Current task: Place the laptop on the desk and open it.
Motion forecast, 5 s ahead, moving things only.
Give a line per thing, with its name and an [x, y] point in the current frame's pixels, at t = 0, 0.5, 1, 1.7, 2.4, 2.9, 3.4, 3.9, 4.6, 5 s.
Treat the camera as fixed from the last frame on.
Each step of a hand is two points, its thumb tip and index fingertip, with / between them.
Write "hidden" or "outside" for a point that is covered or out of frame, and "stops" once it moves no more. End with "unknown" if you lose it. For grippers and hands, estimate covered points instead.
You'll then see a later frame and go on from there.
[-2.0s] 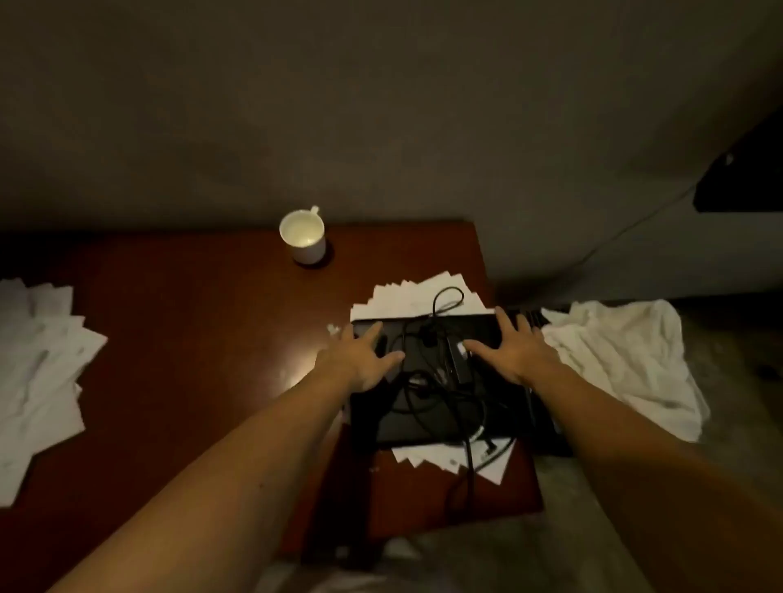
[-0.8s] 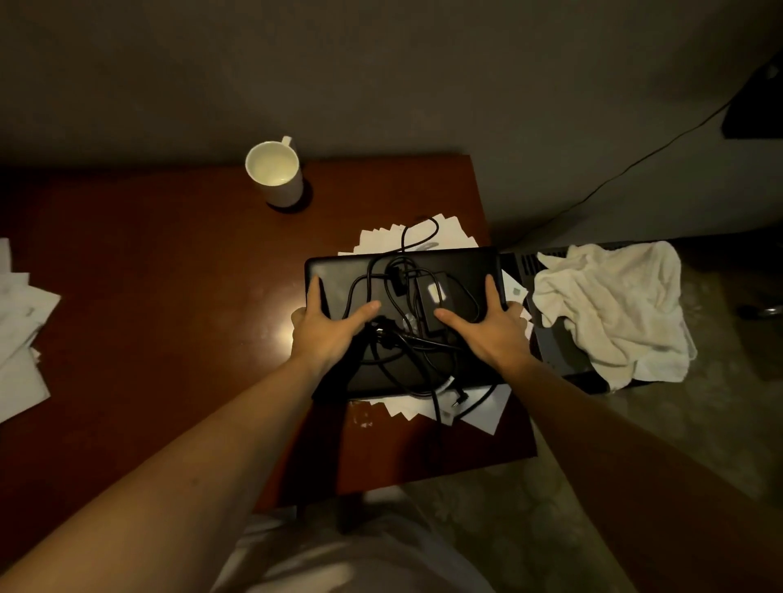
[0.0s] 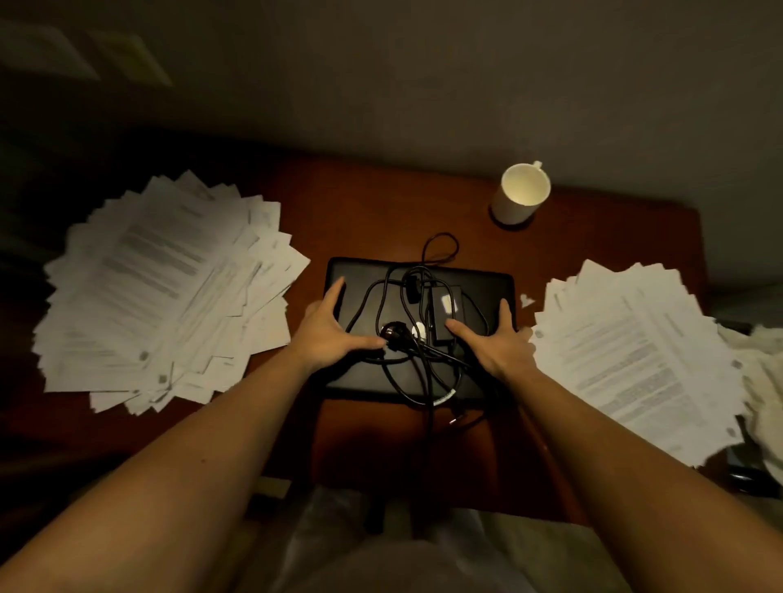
black laptop: [418, 333] [389, 324] stops
black charger with cables: [425, 324] [390, 323] [390, 323] [391, 327] [397, 321] [381, 309] [277, 262] [227, 286] [216, 282] [216, 282]
left hand: [385, 342]/[342, 277] [350, 333]/[316, 281] [364, 368]/[358, 395] [350, 356]/[353, 356] [407, 344]/[371, 322] [366, 315]/[363, 314] [248, 252]/[243, 243] [175, 239]/[153, 253] [290, 278]/[260, 233] [356, 346]/[320, 300]
right hand: [448, 319]/[506, 298] [413, 317]/[469, 298] [403, 327]/[445, 289] [391, 336]/[425, 336] [405, 316]/[404, 314] [386, 309]/[381, 312] [277, 251]/[278, 256] [227, 269]/[243, 279] [342, 260]/[356, 261] [426, 351]/[448, 318]

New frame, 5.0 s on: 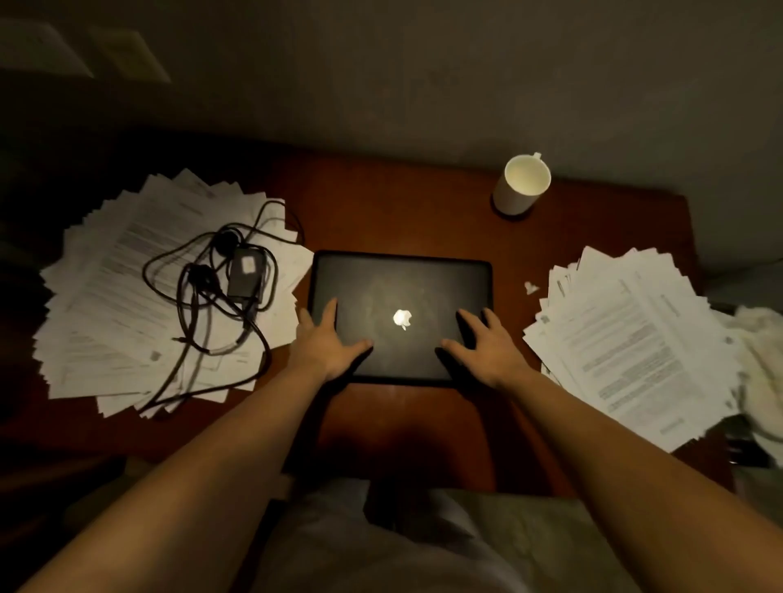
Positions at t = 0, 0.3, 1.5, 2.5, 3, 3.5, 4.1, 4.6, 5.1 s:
black laptop: [401, 318] [401, 318] [401, 318] [401, 318] [401, 318] [407, 325] [408, 319] [400, 310] [410, 273]
left hand: [373, 339]/[332, 295] [372, 381]/[340, 312] [366, 396]/[351, 325] [388, 393]/[379, 332] [387, 404]/[386, 334] [390, 406]/[390, 334] [399, 316]/[380, 274] [409, 314]/[434, 288] [443, 224]/[453, 161]
right hand: [441, 340]/[459, 308] [434, 387]/[452, 329] [431, 402]/[457, 344] [428, 422]/[427, 388] [425, 436]/[421, 407] [421, 448]/[416, 399] [415, 436]/[420, 394] [424, 335]/[436, 301] [415, 331]/[423, 294]

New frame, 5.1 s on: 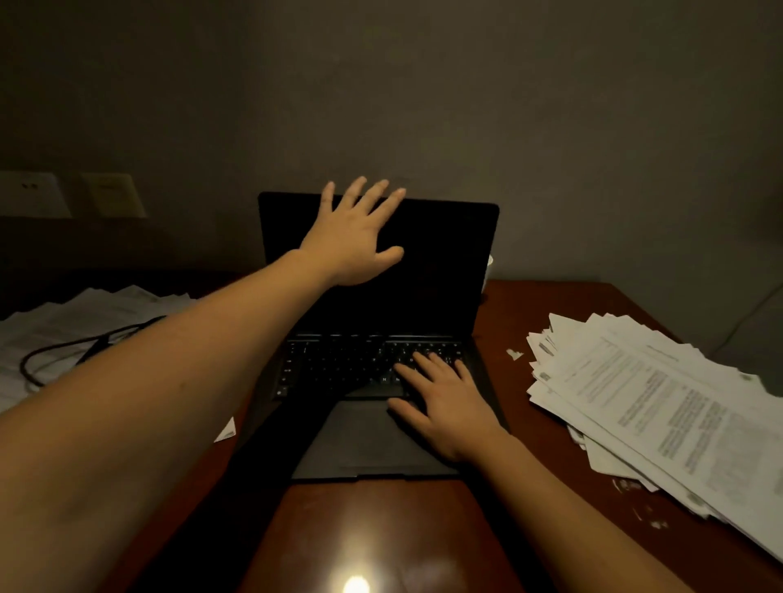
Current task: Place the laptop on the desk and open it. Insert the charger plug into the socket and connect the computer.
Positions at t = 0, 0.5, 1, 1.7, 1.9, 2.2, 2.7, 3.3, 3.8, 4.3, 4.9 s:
black charger with cables: [92, 348] [92, 348] [92, 348] [92, 348] [92, 386] [73, 384] [82, 397] [105, 398] [98, 398] [65, 404] outside
left hand: [402, 244]/[400, 186] [402, 244]/[397, 187] [358, 297]/[349, 239] [76, 371]/[83, 334] [60, 348]/[70, 319] [45, 337]/[62, 313] [81, 425]/[100, 333] outside/[21, 303] [34, 366]/[48, 331] outside/[10, 354] outside
right hand: [393, 397]/[396, 358] [391, 398]/[393, 361] [391, 400]/[396, 361] [169, 376]/[188, 370] [176, 341]/[195, 353] [162, 335]/[161, 351] [208, 327]/[198, 336] [206, 316]/[200, 326] [157, 346]/[142, 310] [117, 392]/[73, 347] outside

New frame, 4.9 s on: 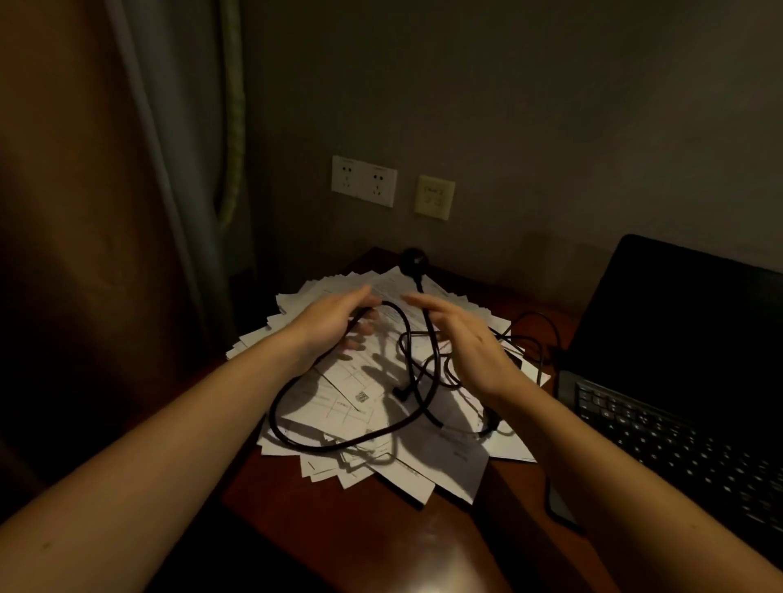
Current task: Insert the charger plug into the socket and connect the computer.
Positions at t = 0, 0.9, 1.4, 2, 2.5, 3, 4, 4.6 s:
black charger with cables: [428, 373] [432, 388] [427, 390] [458, 379] [485, 381] [501, 385] [546, 414] [513, 402]
left hand: [368, 284]/[383, 301] [394, 323]/[378, 350] [388, 329]/[375, 360] [394, 340]/[397, 339] [470, 356]/[459, 347] [489, 364]/[480, 357] [544, 408]/[528, 379] [619, 403]/[603, 388]
right hand: [432, 307]/[403, 289] [443, 368]/[429, 379] [426, 362]/[422, 353] [454, 317]/[449, 312] [506, 358]/[502, 350] [545, 382]/[543, 354] [667, 274]/[643, 294] [736, 215]/[738, 236]

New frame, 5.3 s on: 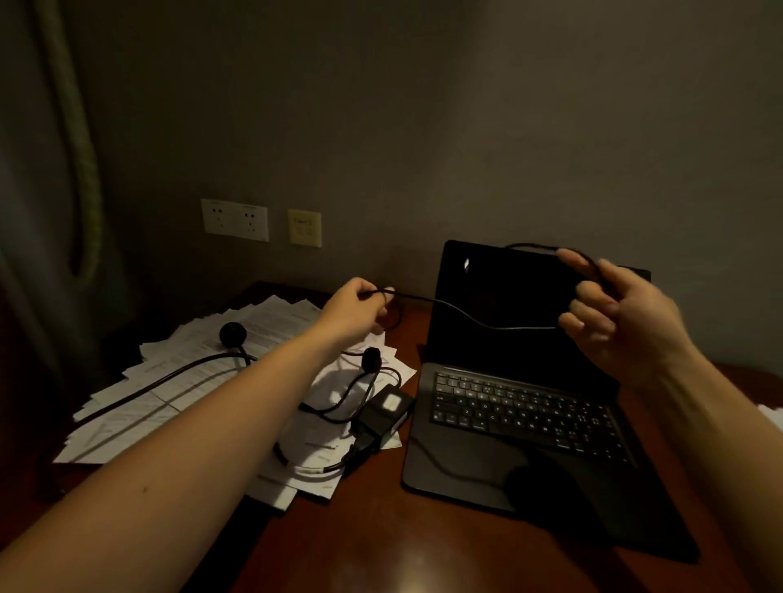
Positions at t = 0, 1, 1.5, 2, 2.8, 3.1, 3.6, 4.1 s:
black charger with cables: [367, 397] [396, 385] [403, 400] [750, 294] [687, 364] [402, 402] [405, 403] [409, 402]
left hand: [389, 288]/[383, 292] [473, 209]/[461, 217] [609, 247]/[631, 232] [670, 267]/[656, 266] [700, 330]/[699, 327] [652, 384]/[662, 392] [664, 413]/[664, 423] [667, 411]/[668, 424]
right hand: [592, 264]/[558, 258] [672, 207]/[662, 198] [659, 257]/[645, 252] [742, 286]/[720, 275] [691, 383]/[679, 379] [671, 428]/[651, 406] [655, 425]/[642, 400] [670, 425]/[657, 408]

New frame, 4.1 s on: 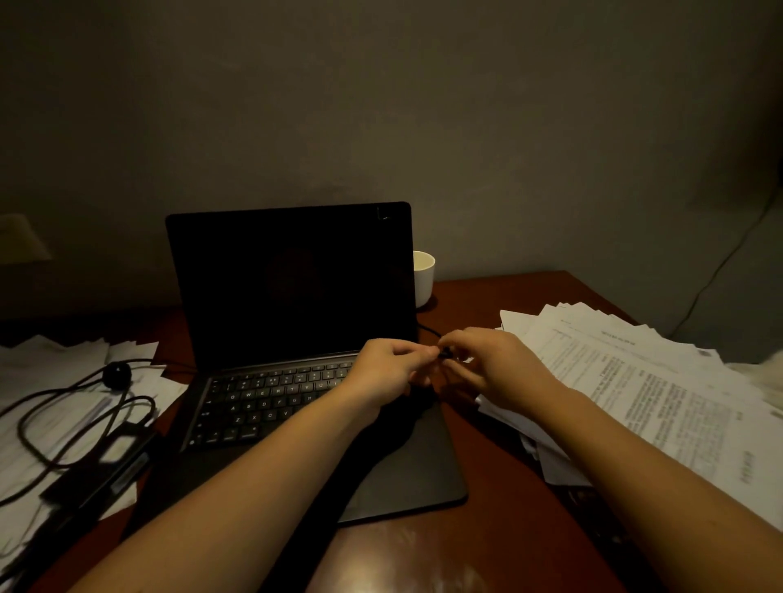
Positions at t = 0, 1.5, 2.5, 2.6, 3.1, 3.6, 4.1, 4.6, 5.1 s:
black charger with cables: [104, 452] [121, 452] [117, 453] [116, 454] [83, 441] [83, 441] [83, 441] [156, 452] [157, 455]
left hand: [435, 348]/[441, 360] [438, 390]/[423, 352] [435, 390]/[421, 353] [435, 390]/[421, 353] [374, 392]/[357, 355] [49, 445]/[57, 392] outside outside outside
right hand: [444, 360]/[435, 346] [445, 369]/[429, 359] [438, 385]/[431, 354] [440, 382]/[435, 352] [394, 387]/[397, 358] [102, 446]/[132, 401] outside/[18, 439] outside outside

